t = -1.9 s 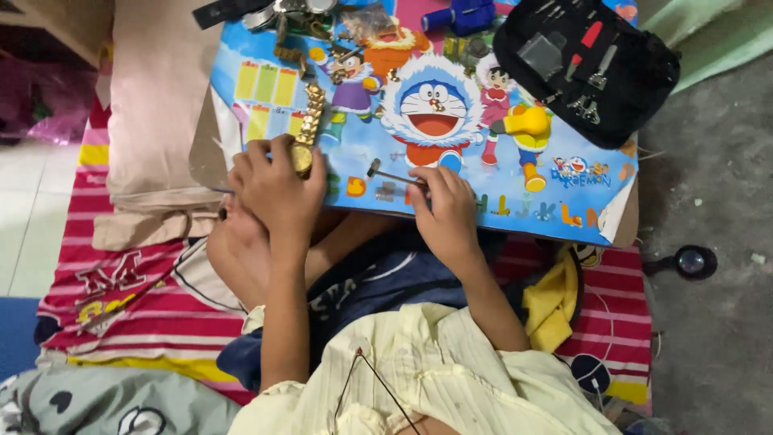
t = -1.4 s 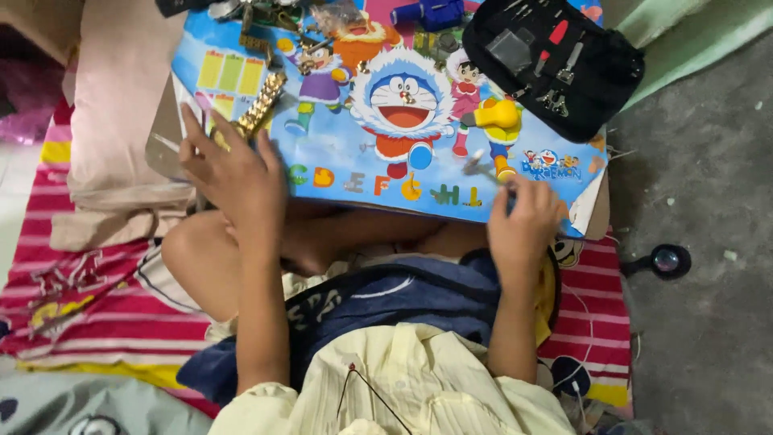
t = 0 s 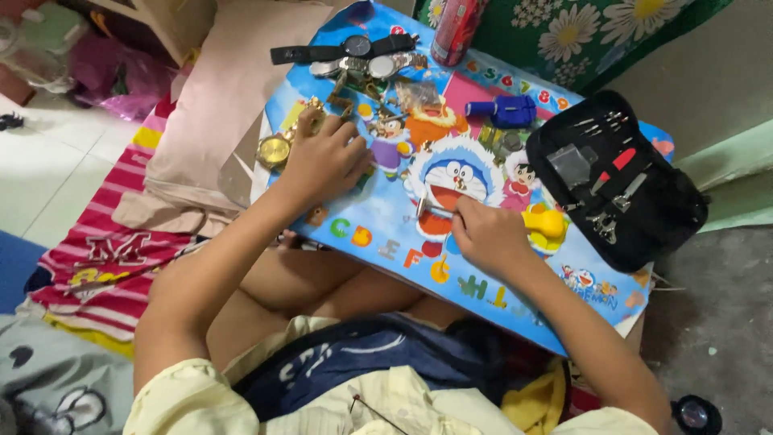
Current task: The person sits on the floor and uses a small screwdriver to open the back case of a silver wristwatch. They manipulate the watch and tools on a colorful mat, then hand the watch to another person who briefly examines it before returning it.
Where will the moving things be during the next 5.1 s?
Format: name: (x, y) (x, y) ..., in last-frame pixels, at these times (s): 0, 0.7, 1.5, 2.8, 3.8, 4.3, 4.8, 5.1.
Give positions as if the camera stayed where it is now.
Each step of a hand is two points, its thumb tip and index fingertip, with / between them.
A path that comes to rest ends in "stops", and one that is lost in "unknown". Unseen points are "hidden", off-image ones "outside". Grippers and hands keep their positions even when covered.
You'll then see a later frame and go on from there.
small watchmaker's hammer: (440, 213) (434, 210) (503, 198) (500, 164) (471, 203) (485, 196) (464, 211) (469, 204)
silver wristwatch: (383, 66) (377, 71) (446, 153) (479, 199) (440, 215) (446, 197) (435, 208) (448, 210)
left hand: (374, 150)/(355, 149) (378, 77)/(364, 60) (436, 131)/(452, 128) (447, 216)/(480, 185) (428, 205)/(411, 208) (438, 185)/(408, 176) (429, 194)/(389, 205) (429, 204)/(438, 179)
right hand: (456, 213)/(462, 215) (454, 212)/(454, 208) (505, 205)/(498, 209) (506, 189)/(516, 167) (481, 209)/(474, 200) (492, 200)/(491, 200) (467, 210)/(466, 210) (474, 203)/(470, 196)

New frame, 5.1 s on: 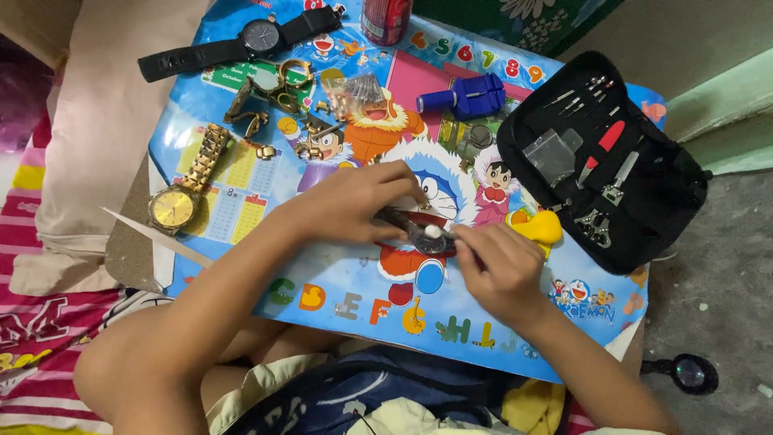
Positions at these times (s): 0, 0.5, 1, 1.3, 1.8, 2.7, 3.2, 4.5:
small watchmaker's hammer: (452, 237) (456, 237) (466, 225) (453, 233) (460, 240) (449, 241) (449, 241) (453, 231)
left hand: (404, 241)/(410, 206) (422, 222)/(412, 215) (417, 263)/(415, 226) (409, 256)/(403, 231) (409, 256)/(404, 229) (402, 258)/(406, 232) (402, 257)/(407, 231) outside
right hand: (457, 235)/(452, 228) (463, 232)/(456, 224) (479, 222)/(469, 216) (466, 233)/(456, 227) (474, 236)/(459, 230) (463, 239)/(451, 230) (459, 242)/(451, 234) (460, 235)/(456, 226)

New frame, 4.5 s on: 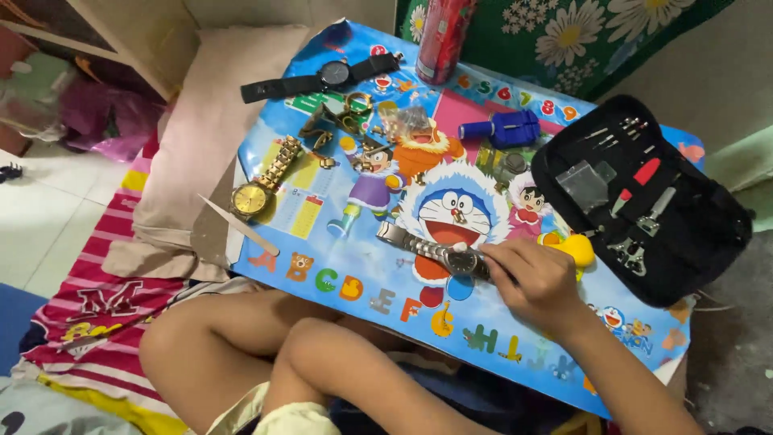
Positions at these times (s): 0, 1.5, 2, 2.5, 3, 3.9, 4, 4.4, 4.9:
small watchmaker's hammer: (478, 253) (484, 250) (476, 253) (486, 233) (483, 239) (488, 237) (491, 234) (489, 236) (479, 238)
silver wristwatch: (459, 259) (463, 268) (453, 227) (466, 237) stops
left hand: outside (455, 284)/(440, 248) (432, 234)/(441, 210) (448, 243)/(455, 220) (445, 245)/(449, 220) (442, 243)/(454, 217) (443, 243)/(455, 216) (446, 244)/(458, 215) (445, 249)/(460, 219)
right hand: (485, 256)/(482, 247) (487, 251)/(481, 247) (483, 260)/(480, 252) (491, 239)/(483, 231) (489, 246)/(482, 237) (492, 241)/(489, 232) (497, 238)/(494, 230) (495, 240)/(492, 231) (487, 245)/(484, 234)

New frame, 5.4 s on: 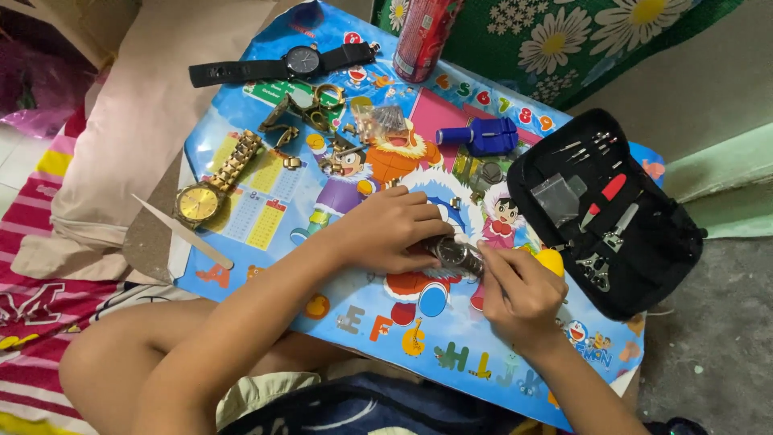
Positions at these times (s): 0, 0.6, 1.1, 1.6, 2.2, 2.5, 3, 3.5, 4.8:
left hand: (441, 264)/(445, 234) (442, 273)/(447, 235) (423, 253)/(425, 226) (435, 273)/(457, 231) (449, 271)/(438, 228) (439, 217)/(402, 197) (394, 143)/(387, 150) (419, 197)/(420, 209) (443, 208)/(428, 212)

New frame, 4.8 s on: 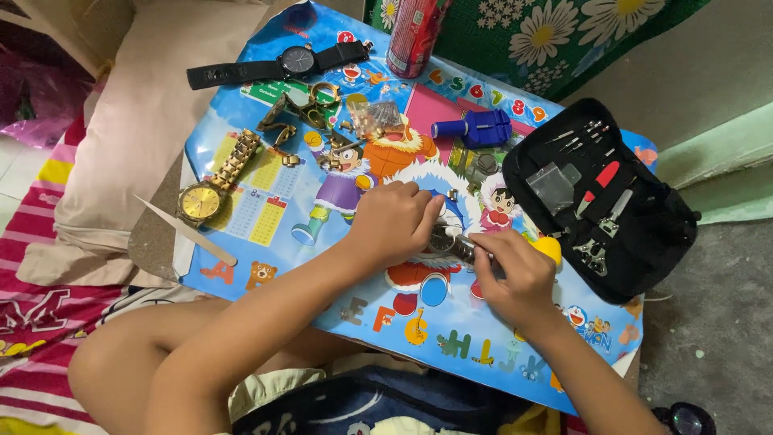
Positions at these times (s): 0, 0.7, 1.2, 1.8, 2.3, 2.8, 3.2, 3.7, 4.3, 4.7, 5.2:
small watchmaker's hammer: (470, 240) (471, 239) (469, 242) (465, 244) (468, 242) (465, 241) (464, 242) (459, 245) stops
left hand: (440, 200)/(425, 205) (430, 256)/(436, 216) (436, 213)/(429, 210) (432, 199)/(429, 197) (422, 206)/(431, 200) (437, 256)/(433, 214) stops

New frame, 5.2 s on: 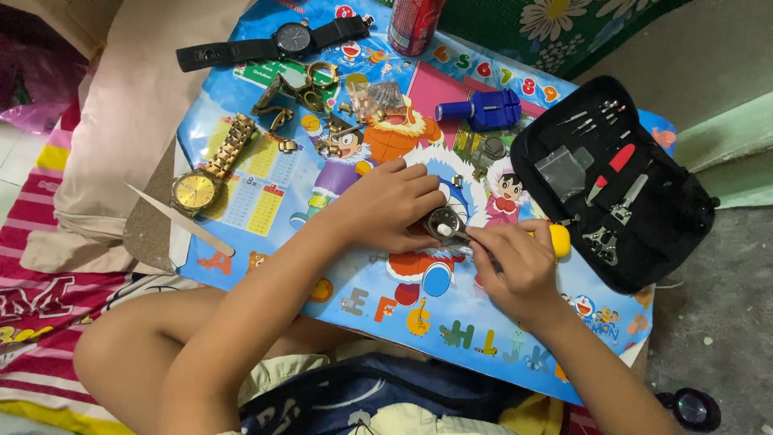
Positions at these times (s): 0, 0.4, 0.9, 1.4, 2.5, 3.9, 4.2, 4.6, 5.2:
small watchmaker's hammer: (463, 237) (464, 233) (462, 234) (465, 234) (464, 232) (462, 234) (476, 230) (462, 235) (462, 234)
right hand: (468, 242)/(467, 228) (470, 239)/(468, 228) (469, 240)/(466, 224) (473, 242)/(471, 228) (474, 238)/(469, 226) (476, 242)/(467, 228) (482, 235)/(475, 221) (474, 243)/(468, 228) (473, 243)/(468, 228)

